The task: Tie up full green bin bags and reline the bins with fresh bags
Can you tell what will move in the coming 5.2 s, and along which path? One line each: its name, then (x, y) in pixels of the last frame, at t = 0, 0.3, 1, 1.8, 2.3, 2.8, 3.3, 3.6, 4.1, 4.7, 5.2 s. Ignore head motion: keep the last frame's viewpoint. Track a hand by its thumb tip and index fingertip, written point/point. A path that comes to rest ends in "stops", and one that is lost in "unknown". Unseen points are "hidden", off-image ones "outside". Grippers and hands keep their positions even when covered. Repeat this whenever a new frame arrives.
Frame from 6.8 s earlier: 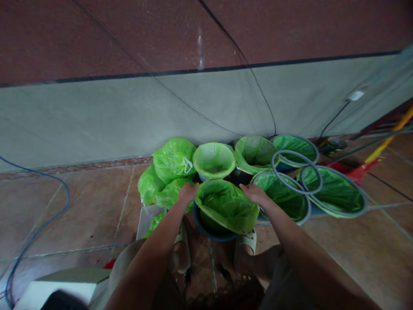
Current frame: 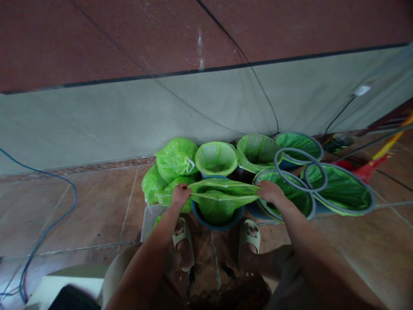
full green drawstring bin bag: (219, 197) (220, 199) (221, 196) (219, 199) (223, 200) (220, 200) (221, 201) (221, 201) (217, 200) (216, 205) (218, 206)
right hand: (259, 191)/(256, 192) (257, 191)/(254, 191) (265, 185)/(259, 184) (262, 189)/(259, 186) (232, 197)/(225, 194) (228, 191)/(226, 192) (226, 191)/(221, 192) (220, 186)/(219, 187) (227, 164)/(226, 165) (208, 192)/(207, 190) (206, 195)/(209, 198)

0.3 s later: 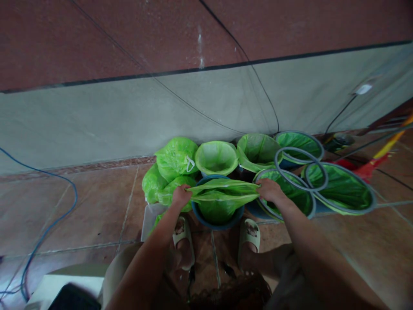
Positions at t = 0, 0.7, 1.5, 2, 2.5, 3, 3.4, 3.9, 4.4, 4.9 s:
right hand: (257, 190)/(255, 191) (265, 184)/(260, 183) (262, 188)/(259, 185) (232, 197)/(225, 194) (228, 190)/(226, 192) (226, 190)/(221, 191) (220, 185)/(220, 186) (227, 164)/(226, 165) (209, 191)/(208, 190) (206, 194)/(209, 197)

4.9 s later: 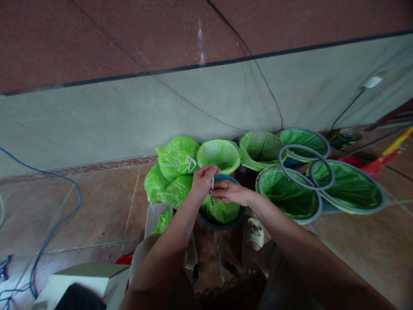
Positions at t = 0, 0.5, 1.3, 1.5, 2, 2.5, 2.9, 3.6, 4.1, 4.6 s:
left hand: (219, 165)/(218, 173) (223, 174)/(227, 183) (216, 178)/(217, 184) (226, 188)/(225, 187) (227, 186)/(230, 195) (216, 182)/(219, 184) (220, 191)/(223, 185) (217, 184)/(218, 185) (209, 194)/(208, 196) (214, 175)/(213, 183)
right hand: (209, 195)/(212, 197) (220, 173)/(224, 177) (217, 177)/(214, 173) (213, 180)/(209, 176) (218, 173)/(216, 175) (223, 186)/(220, 189) (222, 192)/(218, 195) (218, 186)/(217, 189) (234, 178)/(231, 180) (225, 174)/(222, 177)

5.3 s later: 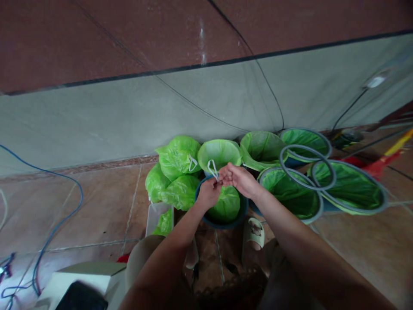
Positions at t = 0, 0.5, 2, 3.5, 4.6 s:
left hand: (220, 183)/(223, 186) (219, 180)/(221, 181) (214, 187)/(216, 180) (210, 190)/(211, 194) (215, 184)/(215, 190)
right hand: (226, 165)/(221, 176) (220, 187)/(213, 182) (221, 194)/(219, 193) (227, 185)/(225, 183) (218, 194)/(222, 199)

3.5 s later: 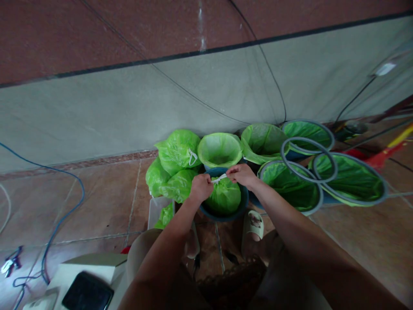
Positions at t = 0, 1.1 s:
right hand: (227, 178)/(226, 176) (218, 188)/(223, 192)

